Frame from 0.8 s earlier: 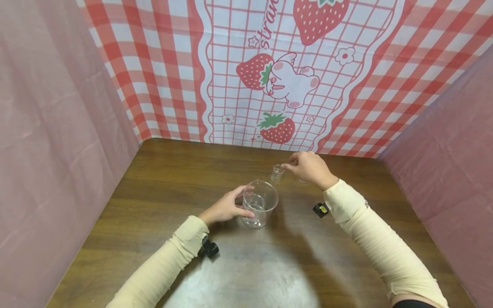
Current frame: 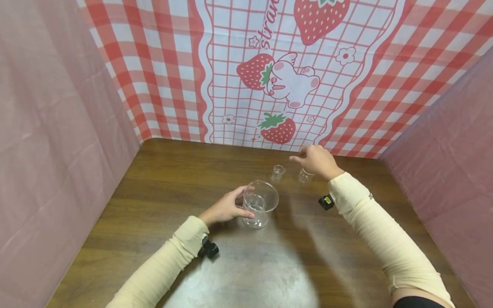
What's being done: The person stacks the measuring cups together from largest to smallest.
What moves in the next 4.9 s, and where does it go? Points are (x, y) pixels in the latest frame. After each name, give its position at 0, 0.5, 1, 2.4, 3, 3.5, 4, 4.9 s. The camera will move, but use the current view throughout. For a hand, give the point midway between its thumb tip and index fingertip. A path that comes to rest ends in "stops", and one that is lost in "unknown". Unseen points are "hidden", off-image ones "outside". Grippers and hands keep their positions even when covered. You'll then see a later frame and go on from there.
right hand: (298, 158) (305, 158) (308, 160) (311, 167) (311, 170) unknown

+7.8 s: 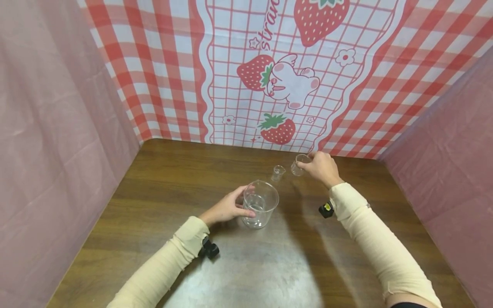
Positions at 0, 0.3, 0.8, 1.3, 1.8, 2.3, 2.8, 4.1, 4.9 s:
right hand: (306, 162) (305, 162) (303, 161) (301, 160) (297, 160) (294, 160) (293, 163) (287, 166) (279, 171)

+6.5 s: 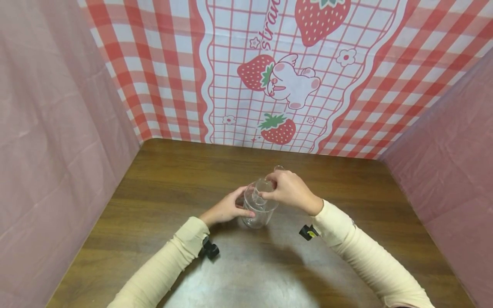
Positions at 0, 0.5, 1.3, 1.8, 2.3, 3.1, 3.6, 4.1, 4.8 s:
small clear glass measuring cup: (262, 192) (259, 196) (259, 201) (259, 203) (258, 206) stops
right hand: (267, 189) (265, 195) (265, 200) (265, 202) (263, 203) (263, 203) (263, 203) (263, 204) (268, 191)

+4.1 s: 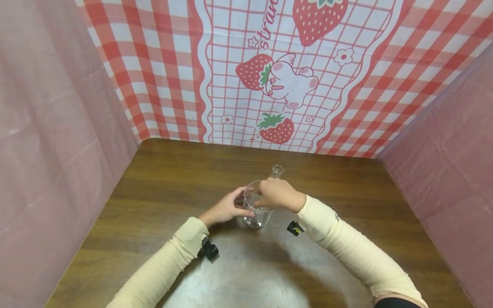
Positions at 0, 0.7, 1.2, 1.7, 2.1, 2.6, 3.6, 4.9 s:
right hand: (262, 203) (267, 190) (272, 186) (274, 181) (278, 179) (279, 176) (281, 167) (279, 170)

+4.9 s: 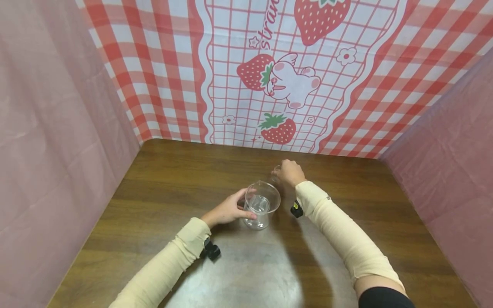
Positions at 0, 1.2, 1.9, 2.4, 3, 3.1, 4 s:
right hand: (281, 170) (280, 169) (283, 170) (280, 169) (277, 168) (277, 167) (272, 165)

